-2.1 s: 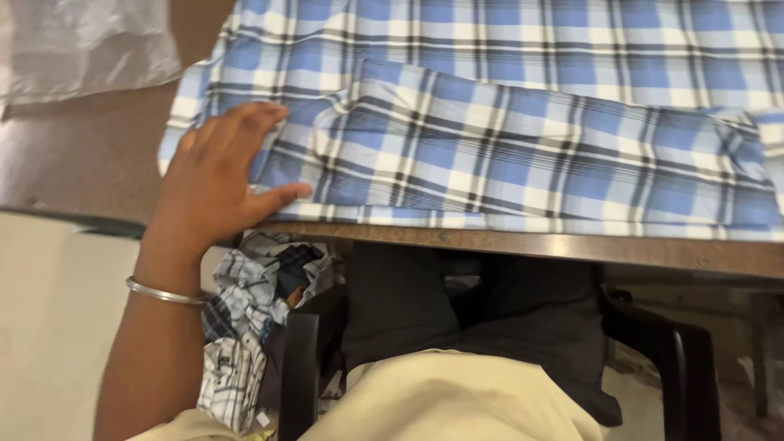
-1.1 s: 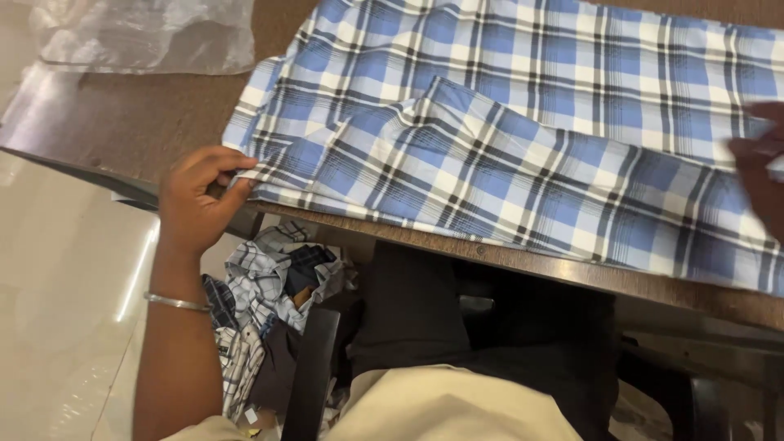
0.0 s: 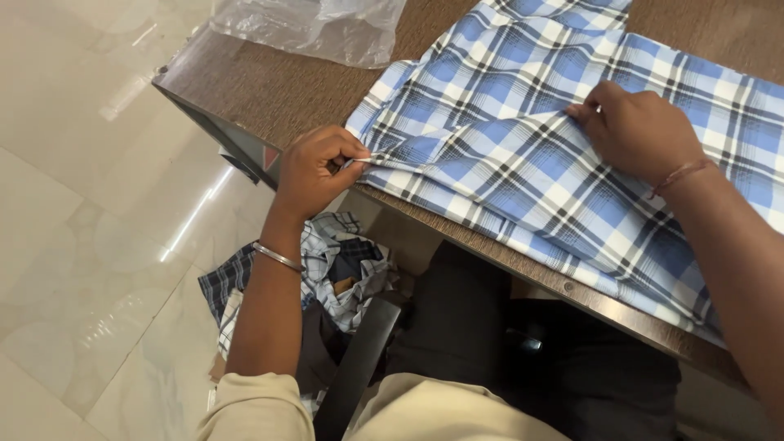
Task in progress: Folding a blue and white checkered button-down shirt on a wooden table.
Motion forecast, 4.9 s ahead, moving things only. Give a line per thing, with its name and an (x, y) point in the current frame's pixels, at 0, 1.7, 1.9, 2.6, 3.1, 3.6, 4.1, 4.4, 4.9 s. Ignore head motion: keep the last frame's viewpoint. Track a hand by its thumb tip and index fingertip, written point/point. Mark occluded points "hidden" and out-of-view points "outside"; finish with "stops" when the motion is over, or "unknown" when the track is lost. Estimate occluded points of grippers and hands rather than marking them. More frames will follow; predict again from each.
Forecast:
blue and white checkered shirt: (600, 172) (637, 203) (643, 200) (686, 206) (700, 204) (773, 196) (697, 205) (701, 203) (695, 188)
right hand: (573, 108)/(602, 117) outside outside outside outside (666, 230)/(723, 183) (754, 293)/outside outside outside

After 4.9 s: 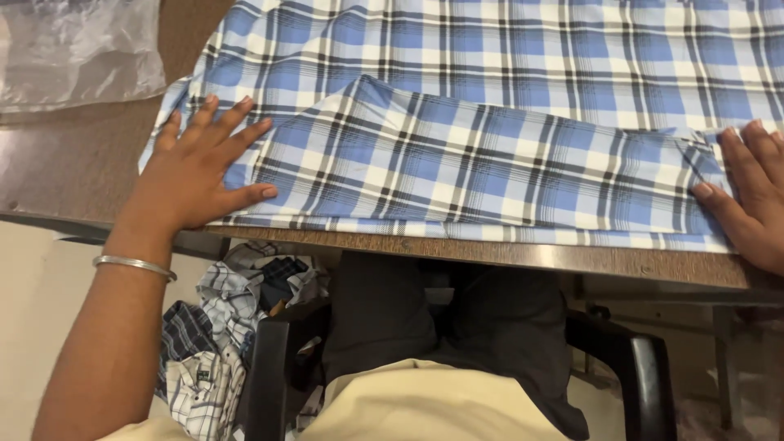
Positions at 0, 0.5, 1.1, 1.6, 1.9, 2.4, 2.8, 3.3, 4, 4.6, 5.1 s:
blue and white checkered shirt: (490, 104) (494, 107) (488, 110) (485, 104) (482, 105) (477, 108) (466, 117) (467, 122) (478, 150) (473, 124) (478, 121)
left hand: (275, 197)/(266, 122) (274, 193)/(266, 119) (265, 183)/(259, 109) (262, 178)/(256, 106) (260, 180)/(255, 107) (262, 177)/(256, 100) (246, 114)/(233, 58) outside outside outside outside
right hand: (701, 188)/(733, 140) (705, 188)/(745, 139) (698, 188)/(737, 135) (710, 178)/(746, 126) (708, 180)/(742, 126) (707, 179)/(738, 128) outside outside (777, 12)/(778, 5) outside outside

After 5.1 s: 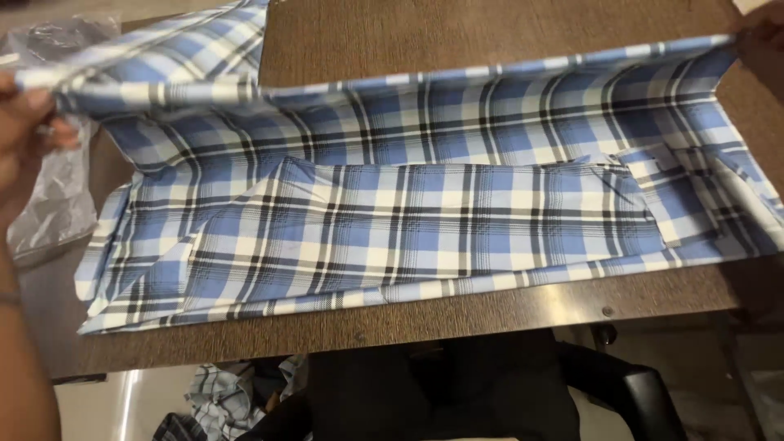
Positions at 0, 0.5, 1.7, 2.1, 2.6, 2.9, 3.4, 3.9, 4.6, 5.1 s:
blue and white checkered shirt: (416, 184) (406, 211) (406, 197) (423, 183) (429, 203) (420, 203) (422, 197) (426, 195) (428, 202) (427, 206)
left hand: (43, 101)/(51, 110) (78, 267)/(73, 271) (80, 261)/(78, 257) (145, 182)/(142, 162) (154, 190)/(130, 154) (142, 190)/(121, 165) (141, 190)/(117, 165) (160, 194)/(150, 160) (155, 191)/(144, 163) (147, 193)/(142, 168)
right hand: (747, 44)/(737, 47) (702, 165)/(690, 156) unknown

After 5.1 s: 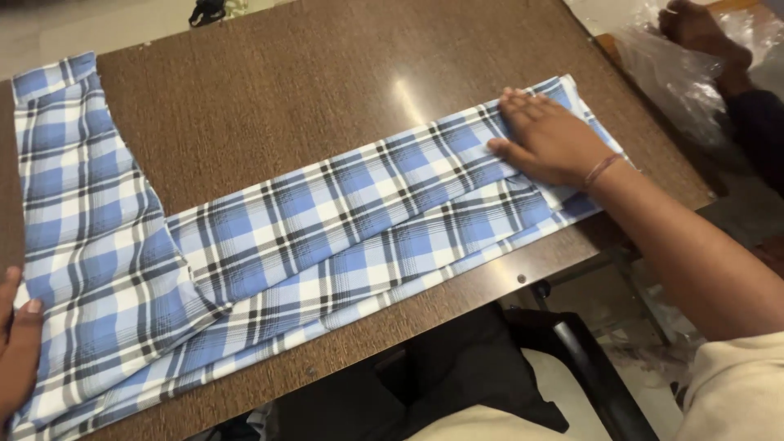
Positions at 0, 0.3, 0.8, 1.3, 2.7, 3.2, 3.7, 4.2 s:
blue and white checkered shirt: (349, 233) (353, 224) (353, 228) (343, 236) (355, 251) (331, 253) (335, 255) (330, 244)
left hand: (27, 303)/(16, 275) (36, 303)/(22, 275) (47, 306)/(26, 282) (32, 308)/(2, 282) (2, 213)/outside (56, 193)/(33, 200) outside (43, 175)/(37, 195)
right hand: (493, 143)/(505, 93) (531, 118)/(550, 73) (400, 175)/(402, 117) (254, 266)/(255, 191) (523, 135)/(531, 89) (520, 137)/(524, 92) (518, 134)/(523, 91) (516, 129)/(522, 89)

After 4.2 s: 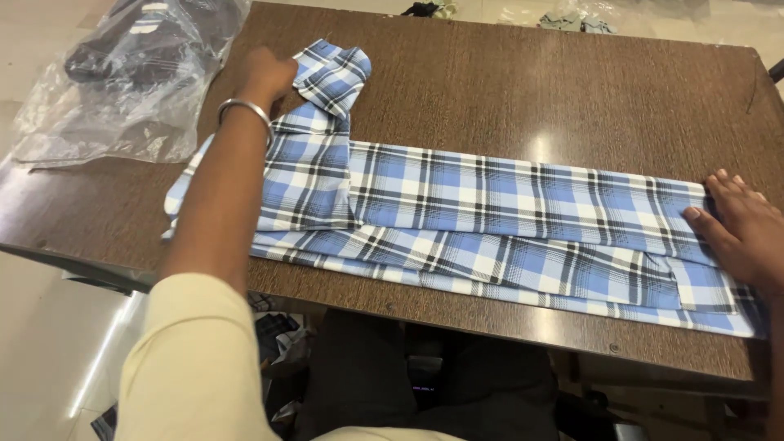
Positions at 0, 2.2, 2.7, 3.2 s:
blue and white checkered shirt: (453, 220) (418, 221) (443, 195) (475, 201)
left hand: (295, 63)/(281, 74) (313, 340)/(330, 344) (269, 162)/(272, 143) (292, 129)/(286, 127)

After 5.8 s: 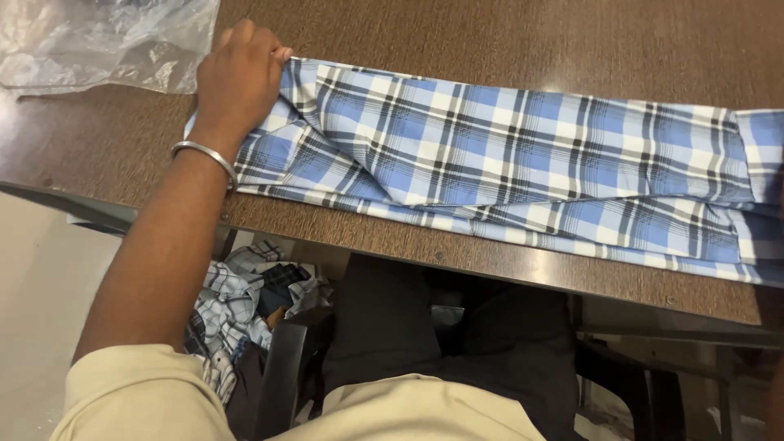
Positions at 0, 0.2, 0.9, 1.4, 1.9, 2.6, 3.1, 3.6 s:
blue and white checkered shirt: (490, 165) (493, 164) (487, 138) (507, 139) (507, 127) (530, 138) stops
left hand: (290, 53)/(275, 57) (287, 57)/(272, 59) (445, 141)/(457, 98) (379, 152)/(383, 89) (381, 135)/(381, 67) (411, 141)/(417, 76) (486, 372)/(480, 329) (405, 367)/(400, 342)

